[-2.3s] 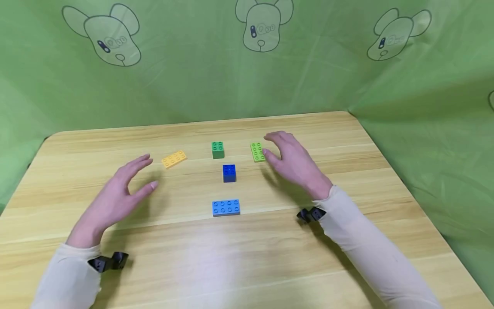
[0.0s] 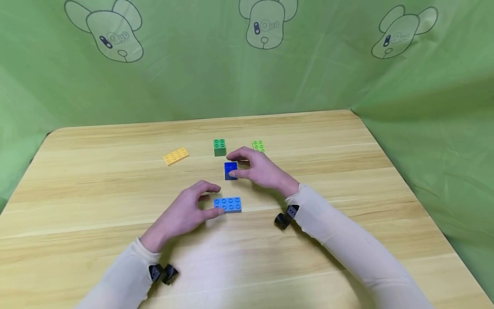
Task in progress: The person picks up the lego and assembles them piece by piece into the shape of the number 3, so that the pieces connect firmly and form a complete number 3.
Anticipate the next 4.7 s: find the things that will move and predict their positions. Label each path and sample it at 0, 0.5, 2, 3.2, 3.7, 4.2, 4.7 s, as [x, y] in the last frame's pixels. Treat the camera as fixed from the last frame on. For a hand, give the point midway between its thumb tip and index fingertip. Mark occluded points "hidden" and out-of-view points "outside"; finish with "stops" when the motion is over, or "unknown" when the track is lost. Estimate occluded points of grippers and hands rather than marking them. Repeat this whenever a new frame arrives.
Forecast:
dark blue square brick: [231, 171] [231, 170] [233, 181] [236, 198] stops
right hand: [242, 165] [240, 167] [244, 178] [245, 196] stops

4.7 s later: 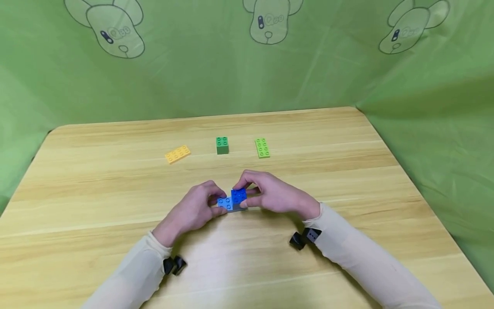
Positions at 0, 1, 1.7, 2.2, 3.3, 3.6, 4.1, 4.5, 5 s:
left hand: [239, 205] [240, 204] [240, 204] [239, 205] [193, 150] [190, 148] [189, 151] [189, 154] [187, 157]

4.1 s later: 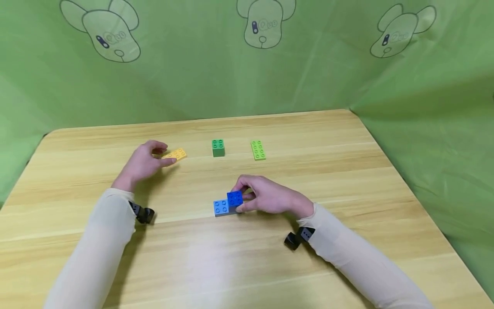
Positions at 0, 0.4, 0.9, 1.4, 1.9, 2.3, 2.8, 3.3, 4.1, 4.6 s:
yellow flat brick: [174, 155] [175, 155] [173, 155] [179, 153] [179, 154] [179, 157] [179, 159] [180, 162] [187, 165] [192, 167]
left hand: [185, 153] [185, 156] [184, 160] [188, 157] [187, 157] [188, 160] [187, 163] [189, 165] [195, 168] [199, 172]

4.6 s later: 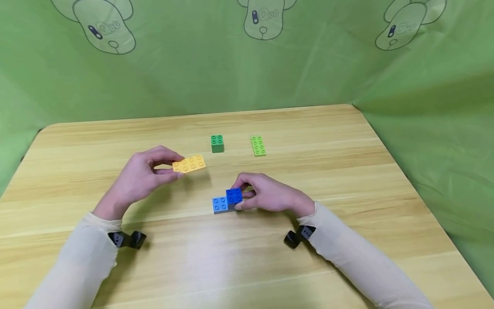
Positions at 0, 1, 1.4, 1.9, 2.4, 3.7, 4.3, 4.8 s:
yellow flat brick: [189, 164] [205, 178] [213, 181] [220, 190] [225, 192] stops
left hand: [197, 169] [212, 183] [219, 186] [227, 192] [232, 195] stops

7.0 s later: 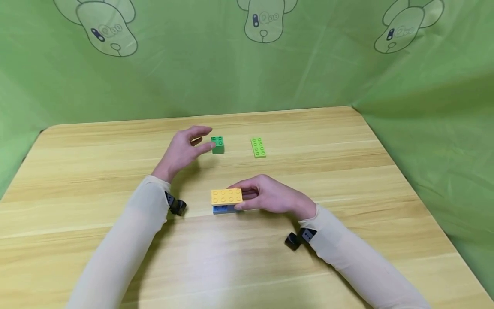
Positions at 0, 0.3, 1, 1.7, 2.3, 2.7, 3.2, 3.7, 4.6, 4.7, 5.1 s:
green square brick: [218, 145] [218, 145] [218, 144] [222, 147] [219, 150] [217, 152] [214, 153] [212, 153] [218, 157] [218, 157] [221, 161]
left hand: [226, 137] [227, 137] [232, 142] [236, 146] [233, 149] [232, 152] [228, 152] [227, 153] [233, 157] [233, 157] [236, 162]

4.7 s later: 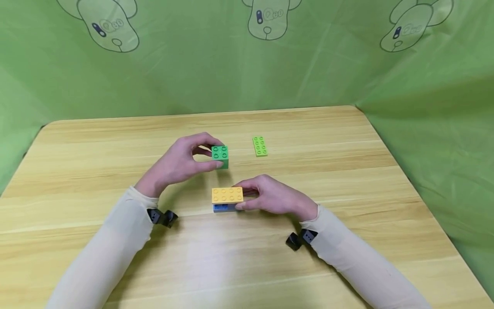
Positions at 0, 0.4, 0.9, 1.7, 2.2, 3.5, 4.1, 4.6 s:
green square brick: [220, 156] [224, 161] [228, 169] [235, 184] [235, 187] stops
left hand: [235, 157] [238, 162] [243, 171] [249, 186] [249, 189] [250, 191] stops

